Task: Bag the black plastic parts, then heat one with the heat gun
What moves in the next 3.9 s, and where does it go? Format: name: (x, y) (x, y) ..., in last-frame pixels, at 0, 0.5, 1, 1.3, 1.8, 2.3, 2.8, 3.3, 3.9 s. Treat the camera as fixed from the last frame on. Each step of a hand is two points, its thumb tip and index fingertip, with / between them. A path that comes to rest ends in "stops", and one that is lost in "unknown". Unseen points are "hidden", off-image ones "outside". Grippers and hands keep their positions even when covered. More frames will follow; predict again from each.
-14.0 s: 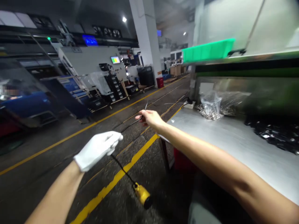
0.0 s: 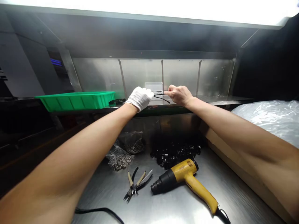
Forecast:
yellow heat gun: (183, 172) (183, 172) (186, 172) (213, 180) (217, 179) (222, 179) stops
black-framed safety glasses: (159, 95) (161, 102) stops
red and black cutting pliers: (133, 189) (133, 189) (133, 189) (133, 189) (133, 189) (133, 189) (138, 190) (167, 202) (177, 182)
cream-handled cutters: (135, 184) (135, 184) (135, 184) (135, 184) (135, 184) (135, 184) (139, 181) (154, 187) (178, 195)
small black plastic part: hidden hidden hidden hidden hidden (159, 205) (153, 209) (147, 214) (150, 211)
left hand: (151, 96)/(151, 97) (157, 108)/(155, 102) (145, 190)/(148, 178) (154, 180)/(153, 175) (171, 170)/(169, 168) (159, 210)/(160, 207) outside (147, 219)/(148, 212) (152, 217)/(153, 208)
right hand: (170, 93)/(165, 94) (173, 94)/(175, 94) (198, 194)/(199, 181) (227, 206)/(229, 194) unknown

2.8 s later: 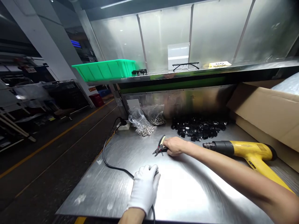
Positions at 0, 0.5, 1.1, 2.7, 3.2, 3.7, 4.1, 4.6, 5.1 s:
red and black cutting pliers: (162, 149) (189, 159) (199, 146) (194, 161) (186, 155) (159, 170) (157, 176) (156, 171) (164, 170)
cream-handled cutters: (162, 143) (176, 147) (201, 155) (199, 165) stops
small black plastic part: (178, 162) (172, 164) (175, 162) (178, 161) (178, 161) (178, 161) (172, 164) (174, 161) (174, 161)
left hand: (157, 174)/(158, 170) (172, 167)/(172, 163) (176, 167)/(176, 161) (197, 169)/(195, 172) (197, 163)/(198, 161) (176, 177)/(176, 173) (169, 189)/(169, 179) (161, 175)/(159, 167) (167, 174)/(163, 169)
right hand: (168, 150)/(166, 147) (194, 166)/(195, 166) (206, 147)/(208, 163) (210, 166)/(207, 169) (208, 169)/(203, 166) (211, 188)/(205, 182) (175, 167)/(171, 160) (205, 169)/(198, 156) unknown

